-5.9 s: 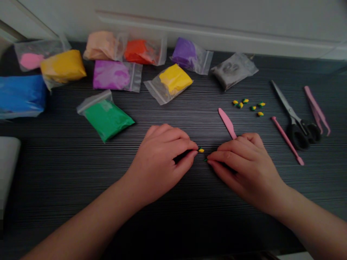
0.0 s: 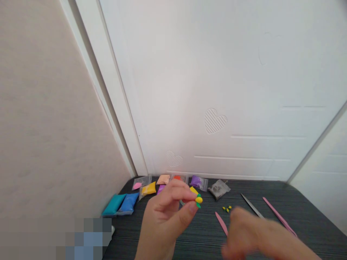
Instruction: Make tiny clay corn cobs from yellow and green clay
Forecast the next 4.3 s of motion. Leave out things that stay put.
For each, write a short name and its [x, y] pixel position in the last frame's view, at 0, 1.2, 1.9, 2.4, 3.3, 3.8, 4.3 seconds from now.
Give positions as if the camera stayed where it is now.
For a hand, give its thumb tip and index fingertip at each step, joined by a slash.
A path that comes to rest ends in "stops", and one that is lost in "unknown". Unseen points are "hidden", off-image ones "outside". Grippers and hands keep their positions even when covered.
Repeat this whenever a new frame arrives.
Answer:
tiny yellow clay corn cob: [199, 200] [229, 219] [220, 199] [219, 202] [214, 205] [211, 204] [207, 199]
left hand: [196, 204]/[196, 200] [214, 226]/[225, 222] [211, 209]/[218, 203] [211, 211]/[217, 201] [214, 208]/[214, 201] [209, 207]/[208, 192] [202, 204]/[204, 185]
right hand: [241, 225]/[229, 210] [228, 227]/[228, 224] [220, 203]/[219, 198] [218, 210]/[217, 201] [221, 213]/[213, 205] [222, 204]/[216, 199] [196, 232]/[200, 233]

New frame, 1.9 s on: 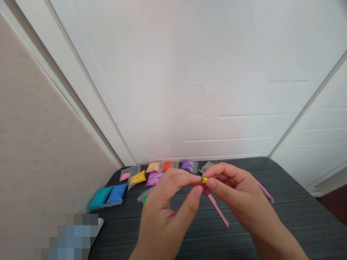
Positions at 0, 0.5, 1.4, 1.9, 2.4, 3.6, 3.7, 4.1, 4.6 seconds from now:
tiny yellow clay corn cob: [204, 181] [204, 184] [199, 188] [195, 186] [192, 181] hidden hidden [202, 184] [199, 222]
left hand: [196, 192]/[203, 185] [196, 193]/[202, 183] [199, 190]/[199, 183] [194, 190]/[193, 175] [187, 187]/[189, 169] [194, 196]/[205, 176] [194, 196]/[206, 177] [181, 193]/[187, 172] [189, 189]/[191, 190]
right hand: [206, 184]/[204, 180] [203, 191]/[202, 183] [206, 194]/[197, 188] [208, 185]/[201, 181] [186, 211]/[190, 211] [206, 190]/[197, 183] [206, 190]/[198, 184] [208, 185]/[204, 184] [203, 225]/[202, 225]

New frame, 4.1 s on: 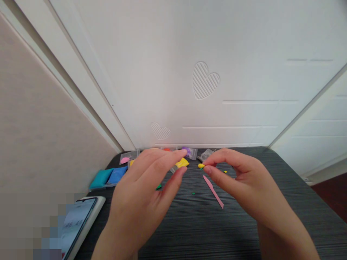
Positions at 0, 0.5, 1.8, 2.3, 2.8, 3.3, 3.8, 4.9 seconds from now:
tiny yellow clay corn cob: [201, 166] [196, 202] [197, 206] stops
bag of green clay: [159, 187] [159, 187] [162, 179] [185, 182] [188, 184] [189, 177] [188, 178] [187, 184]
left hand: [179, 174]/[186, 153] [187, 171]/[190, 173] [164, 183]/[158, 165] [182, 189]/[187, 172] [187, 189]/[189, 170] [188, 183]/[186, 180] [189, 188]/[188, 183] [186, 187]/[188, 184]
right hand: [208, 167]/[204, 166] [200, 205]/[198, 205] [203, 193]/[199, 192] [195, 185]/[191, 186] [196, 187]/[195, 190] [197, 187]/[195, 187] [193, 191]/[191, 191] [189, 196]/[191, 193]

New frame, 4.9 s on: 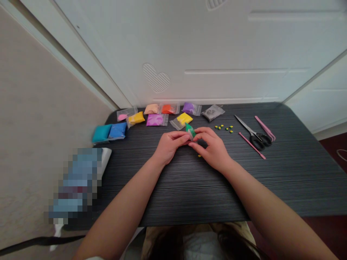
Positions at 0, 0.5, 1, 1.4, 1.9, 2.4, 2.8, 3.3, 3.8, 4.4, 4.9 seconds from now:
right hand: [192, 145]/[194, 143] [192, 145]/[193, 143] [192, 145]/[193, 142] [192, 145]/[192, 142] [192, 145]/[193, 142] [191, 145]/[191, 139] [192, 144]/[189, 135] stops

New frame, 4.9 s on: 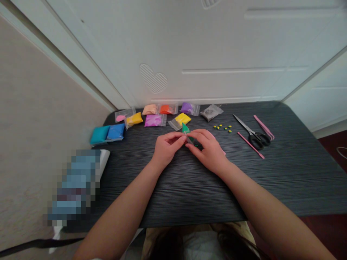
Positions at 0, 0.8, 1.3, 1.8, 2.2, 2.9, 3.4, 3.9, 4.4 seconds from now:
left hand: [186, 139]/[188, 137] [185, 139]/[185, 136] [188, 138]/[187, 138] [189, 140]/[190, 144] [189, 140]/[190, 145] [191, 145]/[188, 152] [191, 143]/[185, 124] [187, 141]/[190, 128] [187, 141]/[191, 130]
right hand: [189, 145]/[186, 136] [189, 147]/[183, 135] [191, 145]/[186, 136] [194, 142]/[189, 141] [193, 141]/[191, 142] [198, 137]/[198, 138] [198, 135]/[198, 137] [197, 140]/[195, 140] [195, 141]/[192, 140]

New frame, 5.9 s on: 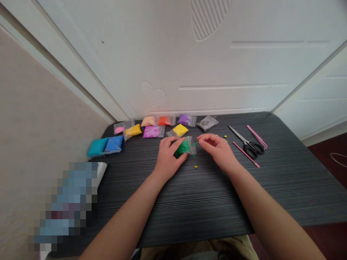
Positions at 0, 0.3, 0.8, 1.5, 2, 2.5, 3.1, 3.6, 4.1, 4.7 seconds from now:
right hand: [201, 143]/[199, 142] [204, 140]/[200, 140] [198, 145]/[201, 144] [209, 135]/[203, 136] [207, 137]/[206, 138] [198, 150]/[192, 147] [197, 151]/[193, 151] [202, 144]/[200, 142] [206, 141]/[207, 140] [207, 141]/[205, 138]

